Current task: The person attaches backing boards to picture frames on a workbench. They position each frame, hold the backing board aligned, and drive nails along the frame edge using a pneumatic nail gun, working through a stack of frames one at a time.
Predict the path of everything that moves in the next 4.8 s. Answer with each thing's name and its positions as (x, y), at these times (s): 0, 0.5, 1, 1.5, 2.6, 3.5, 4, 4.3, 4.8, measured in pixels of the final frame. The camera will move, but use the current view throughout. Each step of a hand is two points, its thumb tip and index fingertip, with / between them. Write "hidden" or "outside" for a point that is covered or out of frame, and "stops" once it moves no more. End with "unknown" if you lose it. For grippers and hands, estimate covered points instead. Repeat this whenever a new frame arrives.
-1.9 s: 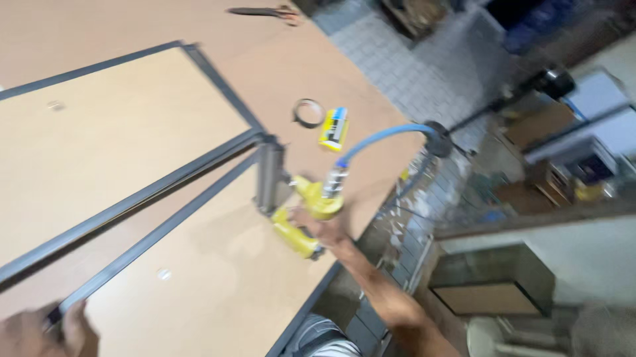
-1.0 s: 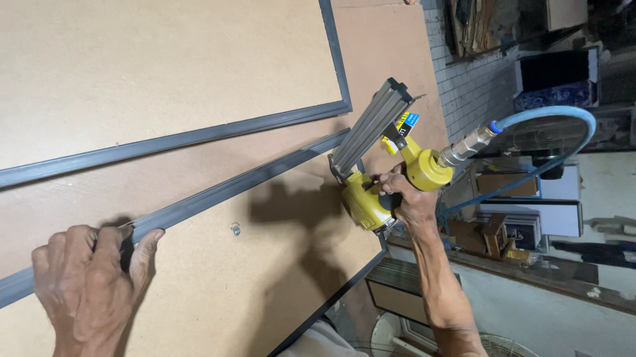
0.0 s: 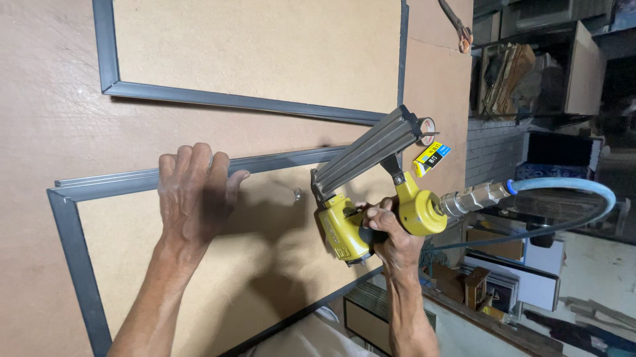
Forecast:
yellow pneumatic nail gun: (343, 222) (310, 227) (410, 227) (439, 224) (469, 279) (470, 271) (470, 245) (445, 228) (429, 221)
black picture frame with backing board: (238, 253) (249, 234) stops
small yellow and blue nail box: (430, 159) (430, 159) (430, 159) (430, 159) (416, 161) (404, 158) (408, 150) stops
strip of nails: hidden hidden hidden hidden hidden hidden (424, 205) (396, 211) (386, 217)
left hand: (247, 175)/(221, 173) (257, 179)/(258, 167) (351, 201)/(339, 225) (373, 214)/(365, 225) (417, 177)/(430, 155) (416, 154)/(425, 149) (435, 199)/(438, 193) (403, 203)/(405, 200) (386, 217)/(385, 212)
right hand: (379, 213)/(381, 209) (328, 228)/(336, 222) (368, 250)/(377, 251) (404, 242)/(408, 242) (439, 285)/(446, 283) (439, 276)/(446, 277) (434, 260)/(439, 262) (415, 266)/(423, 263) (396, 263)/(406, 258)

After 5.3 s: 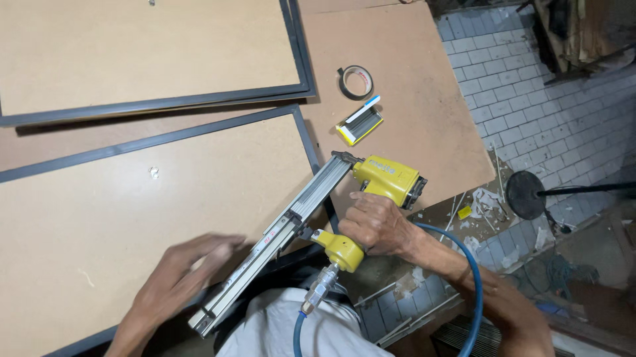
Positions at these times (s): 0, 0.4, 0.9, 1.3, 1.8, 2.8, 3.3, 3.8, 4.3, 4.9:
yellow pneumatic nail gun: (382, 178) (376, 169) (367, 164) (370, 167) (379, 169) (341, 157) (343, 166) (347, 148) (353, 173) (344, 175)
left hand: (226, 247)/(240, 244) (147, 223)/(186, 215) (236, 249)/(223, 270) (212, 277)/(201, 306) (211, 265)/(202, 293) (279, 184)/(277, 178) (284, 178)/(286, 188) (291, 155)/(294, 170) (297, 182)/(294, 199) (283, 208)/(290, 209)
right hand: (345, 231)/(353, 228) (333, 221)/(340, 217) (334, 220)/(340, 218) (337, 222)/(341, 219) (338, 224)/(347, 225) (319, 224)/(328, 221) (321, 231)/(329, 228) (328, 212)/(335, 210) (339, 241)/(343, 235) (326, 248)/(332, 242)

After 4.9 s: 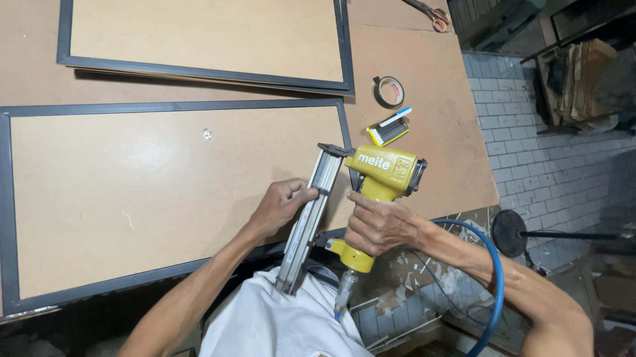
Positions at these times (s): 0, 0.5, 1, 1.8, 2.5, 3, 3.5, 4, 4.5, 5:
yellow pneumatic nail gun: (381, 171) (413, 164) (510, 213) (470, 228) (347, 204) (236, 169) (202, 158) (190, 158) (196, 162) (210, 167)
black picture frame with backing board: (185, 190) (185, 190) (185, 190) (185, 190) (188, 194) (188, 194) (169, 192) (159, 192) (165, 195) (177, 187)
left hand: (316, 192)/(320, 196) (363, 138)/(354, 161) (470, 150)/(452, 161) (466, 188)/(454, 166) (163, 181)/(149, 148) (133, 122)/(117, 111) (160, 127)/(143, 119) (152, 120)/(142, 118) (156, 122)/(145, 119) (81, 187)/(28, 158)
right hand: (354, 236)/(362, 229) (369, 227)/(377, 218) (430, 232)/(439, 232) (435, 264)/(435, 242) (407, 199)/(408, 201) (264, 152)/(270, 147) (234, 144)/(236, 139) (217, 136)/(227, 136) (225, 145)/(232, 142) (229, 162)/(236, 164)

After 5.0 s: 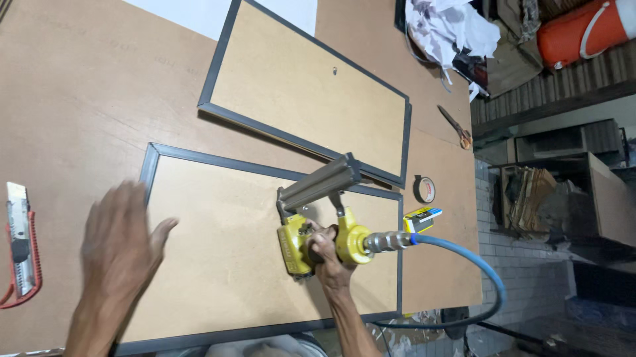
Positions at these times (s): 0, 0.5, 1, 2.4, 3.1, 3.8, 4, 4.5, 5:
yellow pneumatic nail gun: (298, 238) (295, 232) (251, 174) (251, 209) (229, 177) (272, 206) (301, 215) (348, 222) (363, 223)
black picture frame with backing board: (263, 248) (262, 251) (264, 242) (255, 245) (261, 234) stops
left hand: (176, 226)/(140, 188) (124, 291)/(111, 274) (147, 286)/(125, 271) (148, 275)/(126, 263) (152, 271)/(129, 260) (149, 282)/(161, 249) (219, 234)/(243, 236) (221, 245)/(245, 250) (297, 264)/(289, 231)
right hand: (317, 239)/(323, 242) (297, 243)/(297, 222) (268, 166)/(269, 156) (268, 207)/(275, 202) (239, 160)/(247, 153) (283, 236)/(292, 228) (295, 259)/(302, 251) (307, 261)/(317, 257) (325, 267)/(333, 265)

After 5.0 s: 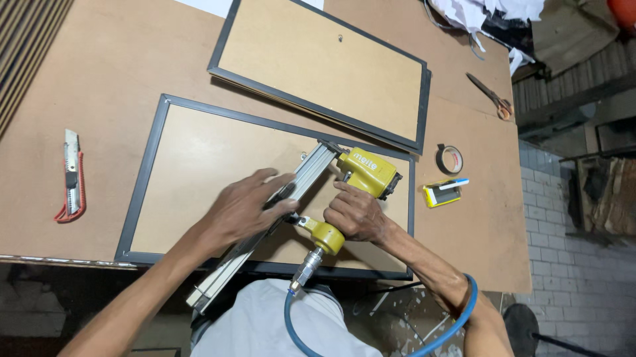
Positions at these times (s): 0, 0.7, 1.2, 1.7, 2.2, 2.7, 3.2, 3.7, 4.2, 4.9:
yellow pneumatic nail gun: (362, 171) (368, 173) (382, 171) (351, 172) (330, 163) (272, 135) (235, 117) (229, 156) (217, 180) (329, 139)
black picture frame with backing board: (268, 186) (268, 186) (268, 186) (268, 186) (268, 186) (285, 193) (287, 188) (291, 191) (295, 193) (277, 187)
left hand: (291, 205)/(286, 177) (323, 210)/(308, 176) (190, 237)/(223, 237) (189, 186)/(238, 182) (195, 164)/(209, 163) (164, 218)/(151, 205) (167, 216)/(155, 204) (167, 213)/(159, 202) (167, 209)/(163, 198) (209, 263)/(174, 219)
right hand: (326, 218)/(334, 216) (329, 223)/(336, 218) (342, 219)/(348, 214) (313, 222)/(322, 217) (317, 203)/(323, 196) (282, 121)/(283, 114) (242, 100)/(242, 87) (237, 141)/(243, 135) (225, 165)/(236, 160) (345, 107)/(351, 112)

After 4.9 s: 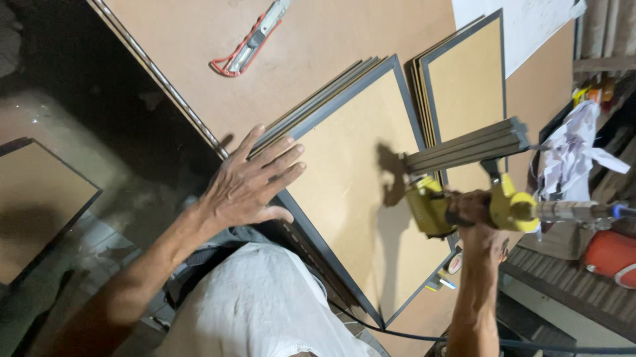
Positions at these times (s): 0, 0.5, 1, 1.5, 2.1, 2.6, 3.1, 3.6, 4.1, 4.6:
yellow pneumatic nail gun: (433, 200) (432, 217) (373, 214) (376, 215) (437, 254) (469, 217) (409, 282) (409, 281) (446, 310) (415, 331)
black picture frame with backing board: (358, 188) (360, 188) (371, 169) (373, 170) (364, 179) (363, 197) (373, 198) (377, 198) (357, 204) (380, 225)
left hand: (289, 219)/(303, 164) (280, 211)/(300, 158) (289, 228)/(313, 169) (294, 228)/(315, 171) (297, 233)/(316, 176) (323, 271)/(347, 222) (323, 274)/(347, 225) (326, 273)/(349, 223) (313, 247)/(314, 239) (359, 278)/(374, 263)
right hand: (473, 196)/(475, 205) (450, 236)/(450, 231) (412, 292)/(403, 268) (406, 287)/(399, 269) (451, 276)/(451, 263) (494, 226)/(489, 223) (435, 337)/(433, 328) (441, 342)/(433, 328) (473, 334)/(468, 335) (417, 345)/(421, 346)

